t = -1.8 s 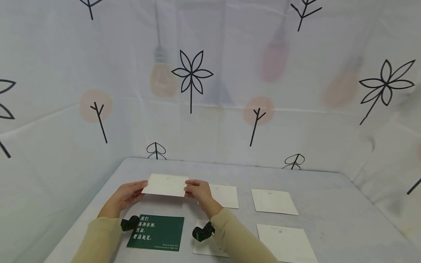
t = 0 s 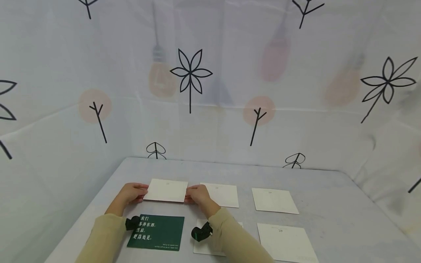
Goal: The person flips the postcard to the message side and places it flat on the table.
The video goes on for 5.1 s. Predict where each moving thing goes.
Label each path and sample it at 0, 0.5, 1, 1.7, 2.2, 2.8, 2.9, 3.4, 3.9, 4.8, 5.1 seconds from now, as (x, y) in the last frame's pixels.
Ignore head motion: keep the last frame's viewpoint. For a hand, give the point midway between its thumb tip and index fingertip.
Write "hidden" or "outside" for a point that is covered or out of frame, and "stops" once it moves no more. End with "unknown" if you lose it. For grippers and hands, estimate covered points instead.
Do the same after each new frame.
left hand: (152, 191) (151, 192) (149, 192) (148, 197) (147, 202) (145, 211) (144, 212) (141, 219) (141, 223) stops
right hand: (192, 192) (192, 192) (192, 194) (190, 200) (187, 207) (187, 214) (188, 215) (190, 219) (190, 224) (189, 225) (188, 227)

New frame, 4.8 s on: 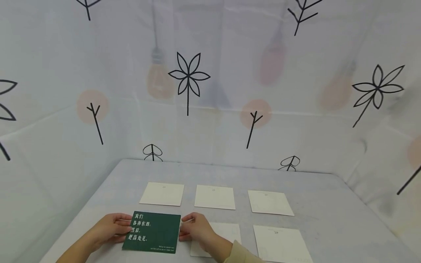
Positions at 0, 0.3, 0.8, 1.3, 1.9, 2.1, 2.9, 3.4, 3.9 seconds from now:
green postcard with white back: (153, 232) (152, 230) (153, 221) (152, 218) (152, 218) (151, 217) (151, 219) (151, 223) (150, 228)
left hand: (136, 225) (136, 225) (135, 222) (133, 219) (133, 218) (132, 217) (134, 220) (134, 223) (133, 228)
right hand: (185, 226) (183, 228) (182, 220) (182, 216) (182, 218) (181, 219) (182, 219) (181, 223) (181, 228)

